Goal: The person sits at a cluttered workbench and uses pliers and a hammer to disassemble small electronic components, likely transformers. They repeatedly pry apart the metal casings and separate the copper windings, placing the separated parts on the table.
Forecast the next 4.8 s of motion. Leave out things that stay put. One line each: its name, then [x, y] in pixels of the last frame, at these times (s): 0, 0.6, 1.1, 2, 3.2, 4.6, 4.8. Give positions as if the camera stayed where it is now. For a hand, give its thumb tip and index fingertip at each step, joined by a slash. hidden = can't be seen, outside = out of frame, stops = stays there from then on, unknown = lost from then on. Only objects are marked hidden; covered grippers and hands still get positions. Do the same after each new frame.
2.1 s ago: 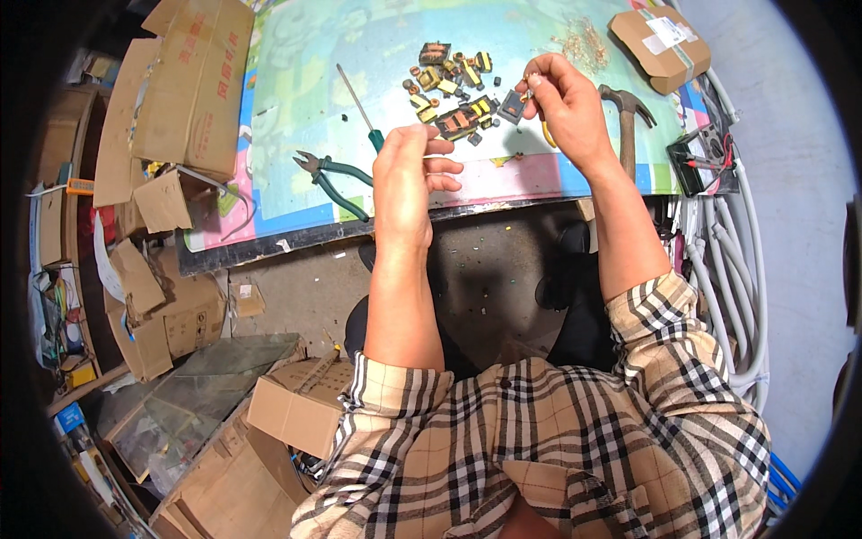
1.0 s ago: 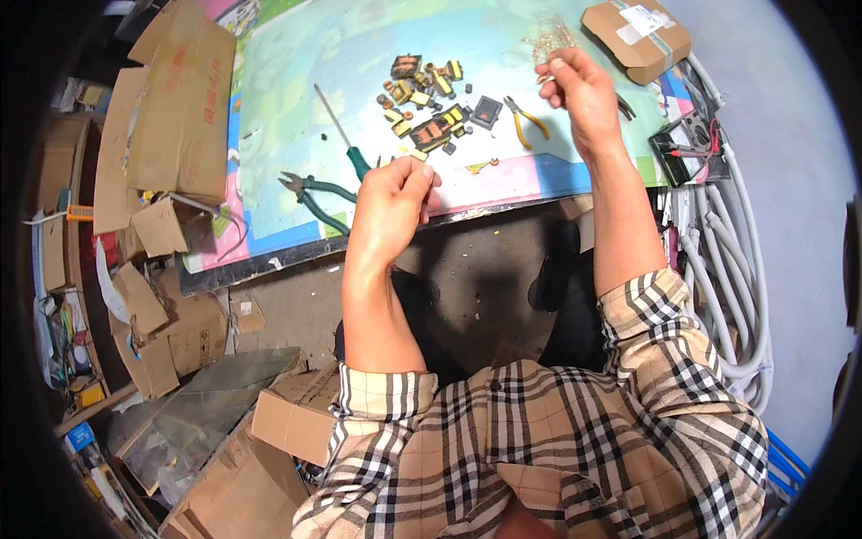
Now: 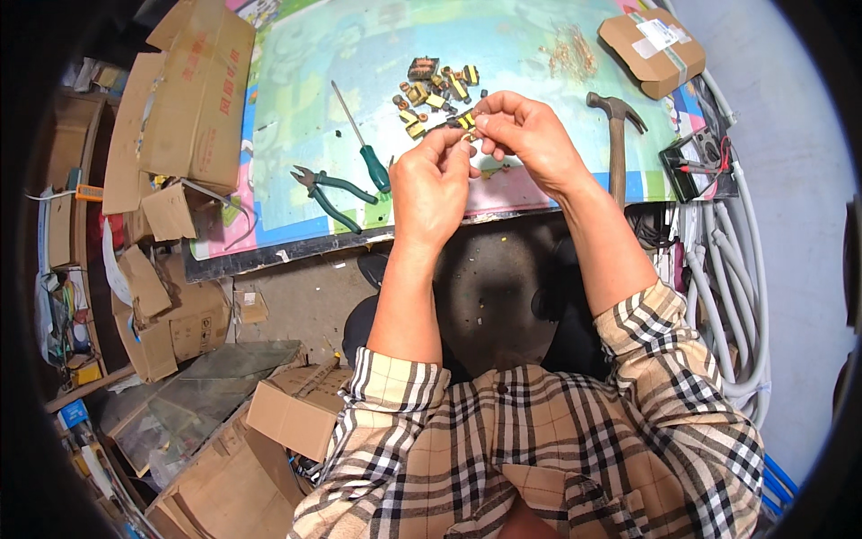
small copper-wound inductor: [471, 133] [465, 135] [457, 138] [457, 141] [449, 144] [473, 132] [481, 121]
left hand: [462, 143]/[469, 140] [448, 137]/[466, 147] [452, 141]/[465, 147] [452, 147]/[461, 141] [448, 150]/[450, 145] [405, 146]/[406, 144] [391, 147]/[394, 148]
right hand: [477, 120]/[472, 117] [477, 118]/[479, 109] [470, 128]/[463, 112] [474, 136]/[469, 127] [465, 145]/[464, 131] [485, 128]/[486, 125] [490, 125]/[489, 123]

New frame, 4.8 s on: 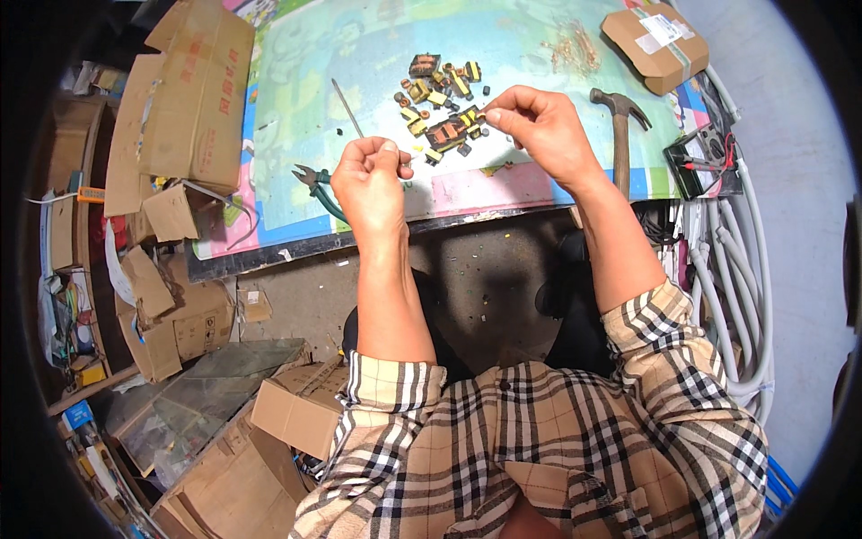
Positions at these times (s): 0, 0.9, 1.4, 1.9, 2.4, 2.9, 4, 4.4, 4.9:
small copper-wound inductor: [482, 116] [485, 114] [465, 128] [467, 129] [472, 128] [478, 135] [486, 127] [467, 136] [473, 143]
thin copper wire strand: [439, 132] [408, 138] [422, 137] [436, 136] [450, 135] [445, 140] hidden hidden hidden
left hand: [392, 143]/[396, 144] [325, 156]/[323, 156] [445, 134]/[441, 123] [453, 140]/[450, 142] [431, 141]/[437, 144] [404, 144]/[408, 147] [460, 149]/[440, 109] [458, 144]/[454, 148] [435, 145]/[437, 151]
right hand: [492, 119]/[491, 117] [500, 112]/[499, 109] [480, 130]/[475, 121] [478, 131]/[474, 128] [486, 128]/[487, 125] [488, 132]/[487, 131] [496, 128]/[498, 133] [479, 136]/[479, 135] [484, 137]/[485, 137]

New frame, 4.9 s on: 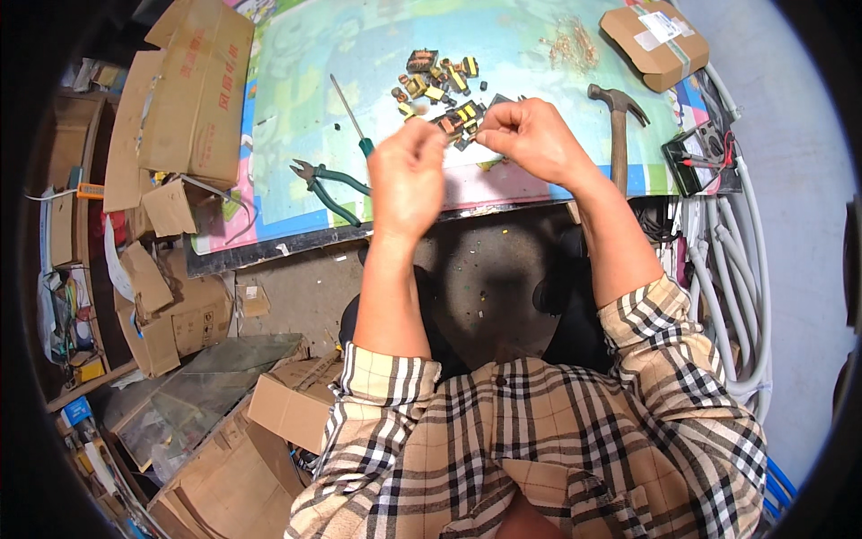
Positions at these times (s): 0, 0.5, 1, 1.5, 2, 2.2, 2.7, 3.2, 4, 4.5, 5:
small copper-wound inductor: [473, 137] [500, 111] [474, 125] [480, 155] [497, 115] [486, 119] [477, 125] [484, 131] [515, 110] [486, 126] [481, 133]
thin copper wire strand: hidden [470, 135] [463, 140] [456, 144] [447, 128] hidden hidden hidden [437, 118] hidden hidden
left hand: [434, 139]/[436, 146] [424, 155]/[423, 158] [469, 142]/[462, 139] [438, 142]/[438, 145] [395, 141]/[390, 134] [451, 134]/[433, 94] [473, 141]/[469, 133] [447, 129]/[445, 129] [357, 131]/[358, 132] [484, 136]/[475, 124] [469, 139]/[466, 132]
right hand: [483, 132]/[484, 132] [506, 116]/[505, 119] [486, 125]/[486, 126] [494, 136]/[492, 135] [505, 117]/[504, 121] [493, 120]/[495, 125] [486, 123]/[485, 128] [497, 124]/[499, 128] [519, 112]/[523, 119] [492, 126]/[494, 135] [490, 133]/[482, 136]

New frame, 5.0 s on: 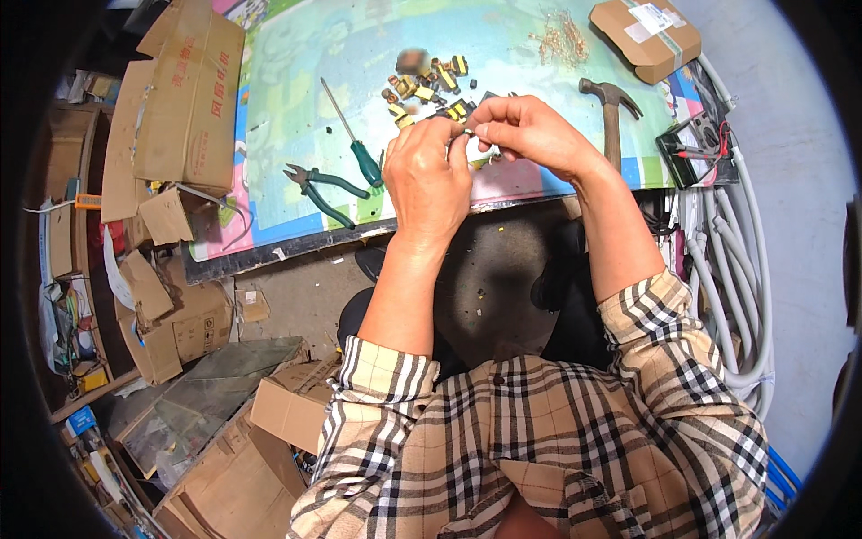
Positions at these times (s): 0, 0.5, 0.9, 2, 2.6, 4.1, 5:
thin copper wire strand: hidden hidden hidden [456, 127] [459, 132] [531, 88] [459, 231]
left hand: [459, 138]/[455, 130] [453, 142]/[448, 137] [456, 140]/[453, 139] [441, 142]/[436, 142] [441, 140]/[434, 142] [475, 204]/[479, 191] [285, 133]/[304, 128]
right hand: [480, 130]/[472, 134] [475, 132]/[478, 137] [478, 130]/[482, 137] [481, 121]/[487, 127] [486, 122]/[487, 123] [539, 69]/[533, 69] [434, 219]/[420, 199]

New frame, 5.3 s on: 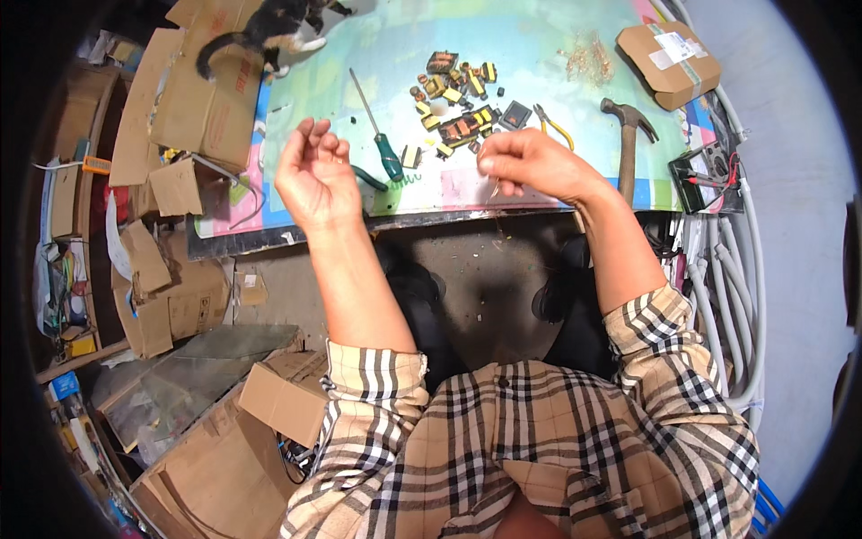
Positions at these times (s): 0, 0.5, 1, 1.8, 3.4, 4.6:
thin copper wire strand: [490, 186] [563, 96] [505, 128] hidden hidden hidden
left hand: [302, 131]/[315, 119] [429, 134]/[432, 125] [501, 145]/[503, 153] [408, 91]/[431, 126] [471, 120]/[491, 122] [434, 117]/[446, 138]
right hand: [481, 165]/[482, 174] [565, 85]/[558, 94] [515, 105]/[510, 113] [455, 155]/[448, 144] [479, 143]/[484, 130] [541, 91]/[533, 96]

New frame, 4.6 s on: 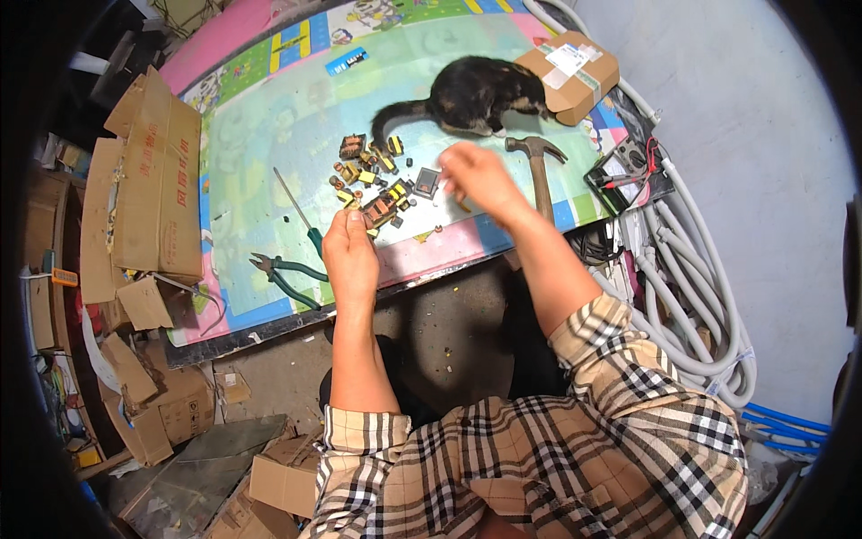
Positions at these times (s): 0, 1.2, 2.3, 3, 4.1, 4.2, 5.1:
tangled bundle of copper wire: hidden hidden [403, 188] [347, 226] [429, 228] [431, 230] [361, 205]
left hand: [353, 210]/[367, 226] [361, 218]/[374, 237] [394, 189]/[409, 185] [357, 190]/[372, 187] [442, 219]/[451, 216] [444, 222]/[452, 220] [371, 217]/[368, 217]
right hand: [442, 158]/[437, 164] [463, 114]/[490, 86] [416, 189]/[420, 188] [389, 237]/[376, 207] [422, 174]/[420, 173] [421, 175]/[420, 172] [420, 241]/[438, 238]

